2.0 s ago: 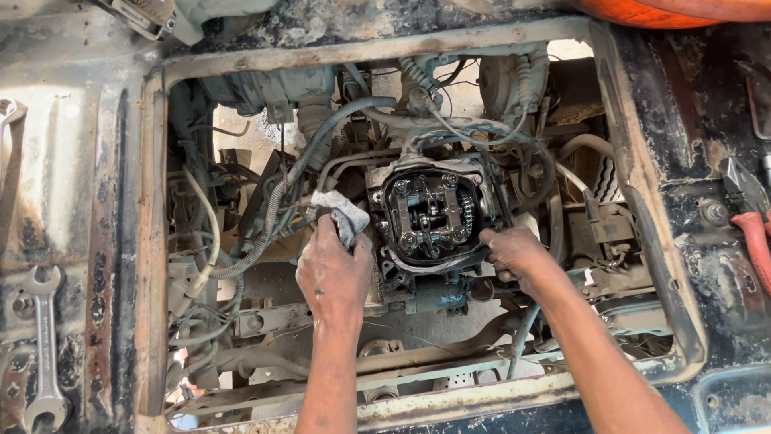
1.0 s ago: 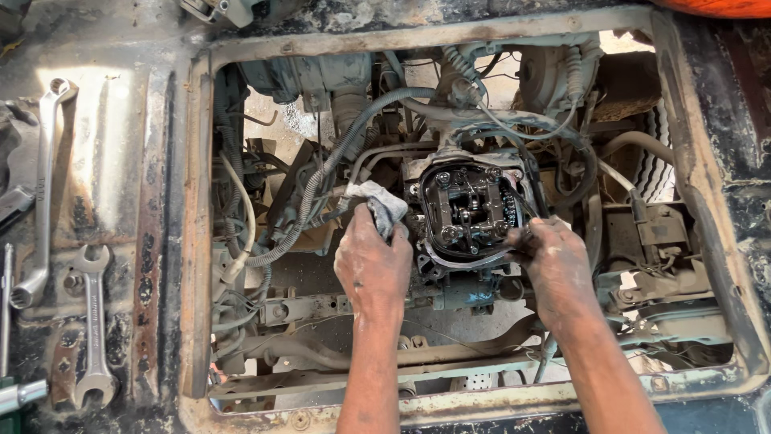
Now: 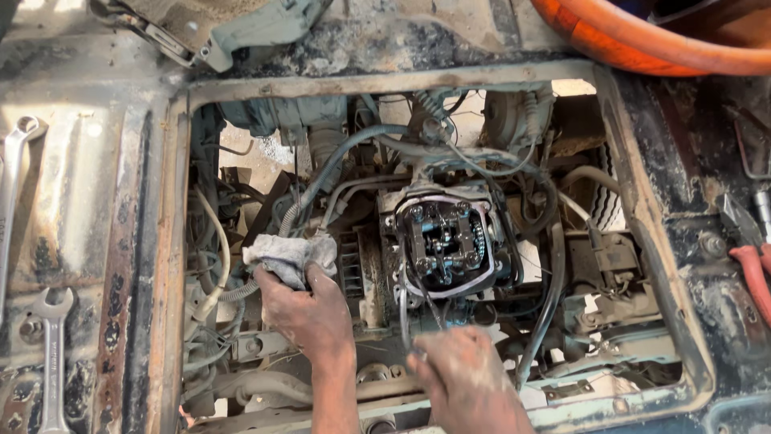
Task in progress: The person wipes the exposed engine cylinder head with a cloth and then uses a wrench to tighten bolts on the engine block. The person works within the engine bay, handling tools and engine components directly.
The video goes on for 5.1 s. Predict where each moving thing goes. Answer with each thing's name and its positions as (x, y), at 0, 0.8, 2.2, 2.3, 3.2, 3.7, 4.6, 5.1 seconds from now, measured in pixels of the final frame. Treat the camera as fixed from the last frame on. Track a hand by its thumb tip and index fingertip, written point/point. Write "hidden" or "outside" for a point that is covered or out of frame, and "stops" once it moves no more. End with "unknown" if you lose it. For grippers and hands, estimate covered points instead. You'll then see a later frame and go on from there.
grey-white cloth rag: (290, 256) (315, 275) (400, 371) (406, 351) (374, 271) (377, 264) (364, 257) (365, 262)
black rubber valve cover gasket: (440, 259) outside (624, 49) stops
left hand: (309, 266)/(290, 256) (333, 285)/(300, 275) (365, 288)/(383, 287) (373, 285)/(400, 278) (367, 258)/(367, 277) (372, 249)/(367, 266) (362, 247)/(352, 257) (367, 249)/(356, 262)
right hand: (420, 359)/(419, 337) outside (425, 365)/(420, 338) (433, 354)/(438, 336) (501, 239)/(507, 224) (490, 221)/(501, 216) (484, 213)/(487, 204) (488, 224)/(490, 203)

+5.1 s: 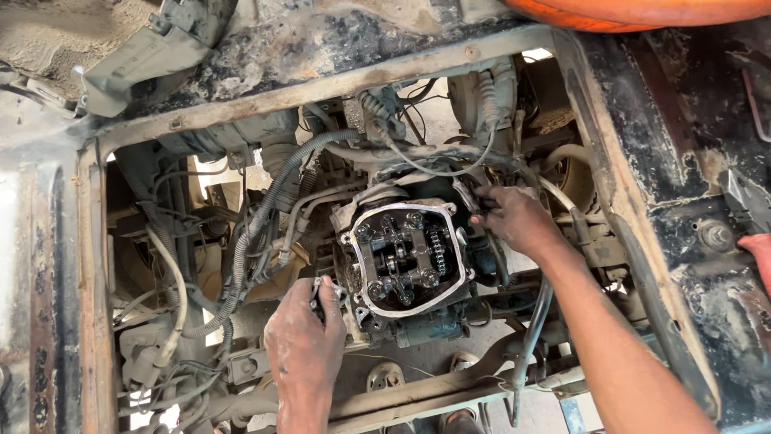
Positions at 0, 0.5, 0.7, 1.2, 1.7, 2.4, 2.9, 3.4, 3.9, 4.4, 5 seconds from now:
grey-white cloth rag: (325, 295) (325, 236) (317, 229) (329, 218) (327, 218) (325, 225) (326, 238) (311, 252) (462, 309) (487, 317) (423, 295)
left hand: (325, 282)/(317, 295) (335, 226)/(322, 208) (353, 213)/(334, 187) (336, 185)/(339, 196) (325, 191)/(319, 193) (343, 200)/(343, 207) (346, 199)/(342, 208) (323, 214)/(321, 228) (405, 282)/(460, 284) (505, 339)/(519, 313) (442, 286)/(439, 292)
right hand: (478, 223)/(481, 197) (466, 215)/(484, 206) (469, 211)/(485, 216) (476, 219)/(480, 222) (478, 217)/(479, 218) (487, 200)/(479, 207) (473, 223)/(470, 219) (481, 205)/(480, 219) (490, 284)/(475, 263) (514, 297)/(503, 293) (550, 353)/(539, 336)

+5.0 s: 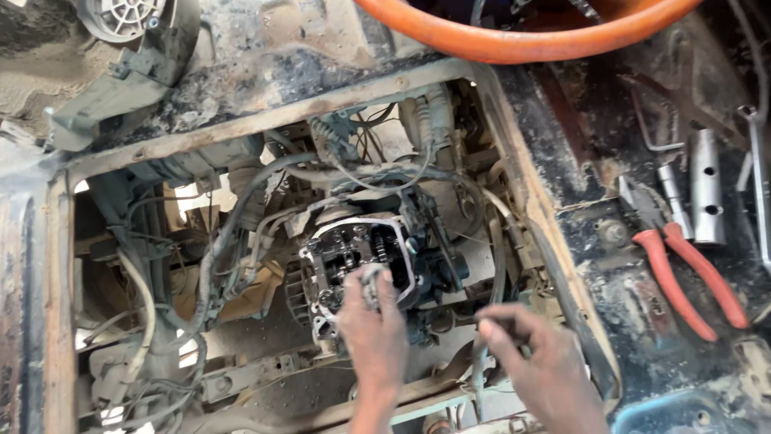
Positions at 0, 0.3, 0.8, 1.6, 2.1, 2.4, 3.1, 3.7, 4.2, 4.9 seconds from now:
grey-white cloth rag: (371, 285) (372, 287) (383, 286) (378, 303) (398, 292) (357, 305) hidden hidden (81, 390) (157, 357)
left hand: (387, 275)/(387, 281) (384, 270)/(377, 282) (397, 268)/(384, 274) (390, 280)/(387, 294) (396, 273)/(390, 267) (358, 300)/(359, 278) (102, 382)/(85, 368) (163, 353)/(116, 352) (34, 394)/(72, 349) unknown
right hand: (485, 331)/(480, 319) (426, 251)/(420, 252) (418, 247)/(412, 248) (661, 197)/(691, 178) (668, 173)/(684, 158) (456, 270)/(451, 257) outside outside (45, 383)/(60, 359) outside

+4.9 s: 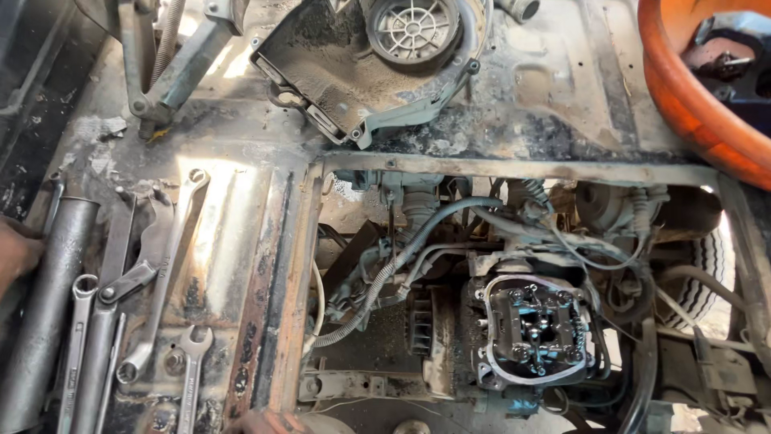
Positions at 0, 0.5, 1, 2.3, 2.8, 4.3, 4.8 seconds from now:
grey-white cloth rag: (318, 341) (355, 336) hidden hidden hidden hidden hidden
small silver combination wrench: (201, 168) (299, 142) (614, 260) (657, 309) (644, 321) (526, 383) (527, 388)
right hand: outside (363, 327)/(359, 326) (545, 313)/(530, 300) (586, 338)/(582, 327) (579, 357)/(578, 350) (471, 369)/(480, 362) (475, 376)/(478, 367)

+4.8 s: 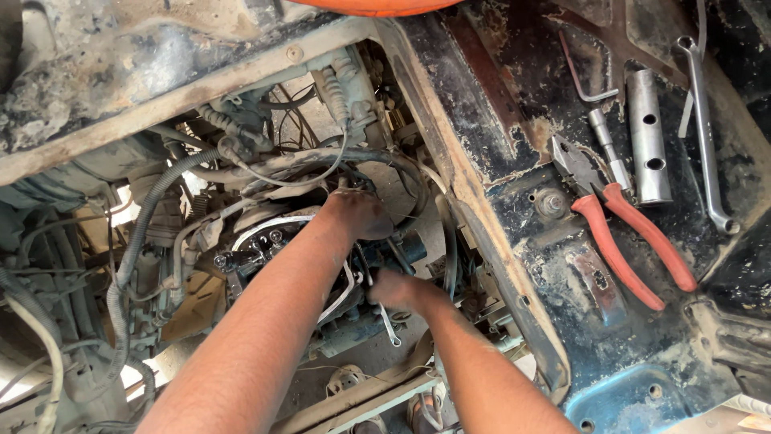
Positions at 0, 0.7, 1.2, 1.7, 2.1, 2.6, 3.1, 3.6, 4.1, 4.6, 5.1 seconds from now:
small silver combination wrench: (383, 313) (382, 261) (400, 296) (398, 310) (378, 305) (388, 248) (391, 233) (388, 237) (399, 302) (409, 274) (391, 237)
left hand: (369, 221)/(374, 214) (369, 223)/(371, 214) (370, 226)/(371, 216) (372, 229)/(372, 217) (370, 231)/(368, 219) (376, 234)/(367, 219) (372, 234)/(363, 221) stops
right hand: (378, 299)/(384, 285) (388, 281)/(397, 269) (381, 286)/(389, 275) (373, 307)/(379, 299) (375, 305)/(387, 297) (399, 252)/(420, 252) (410, 243)/(424, 245) (409, 250)/(419, 251) (384, 283)/(389, 282) (405, 260)/(409, 259) (420, 240)/(422, 242)

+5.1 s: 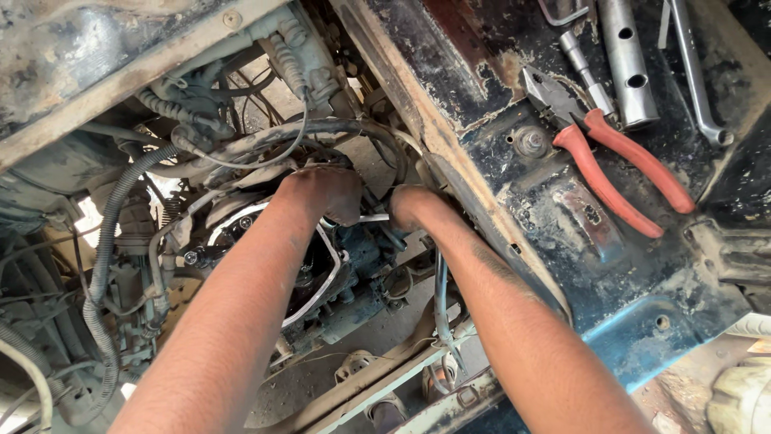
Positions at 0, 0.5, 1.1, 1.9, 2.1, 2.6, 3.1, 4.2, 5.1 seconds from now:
small silver combination wrench: (378, 218) (380, 215) (390, 223) (372, 287) (386, 294) (402, 245) (403, 229) (373, 293) (369, 212)
right hand: (409, 217)/(411, 219) (415, 217)/(416, 216) (395, 227)/(406, 220) (369, 267)/(373, 261) (374, 264)/(379, 257) (398, 234)/(404, 227) (395, 230)/(403, 220) (372, 267)/(378, 262) (384, 223)/(393, 215)

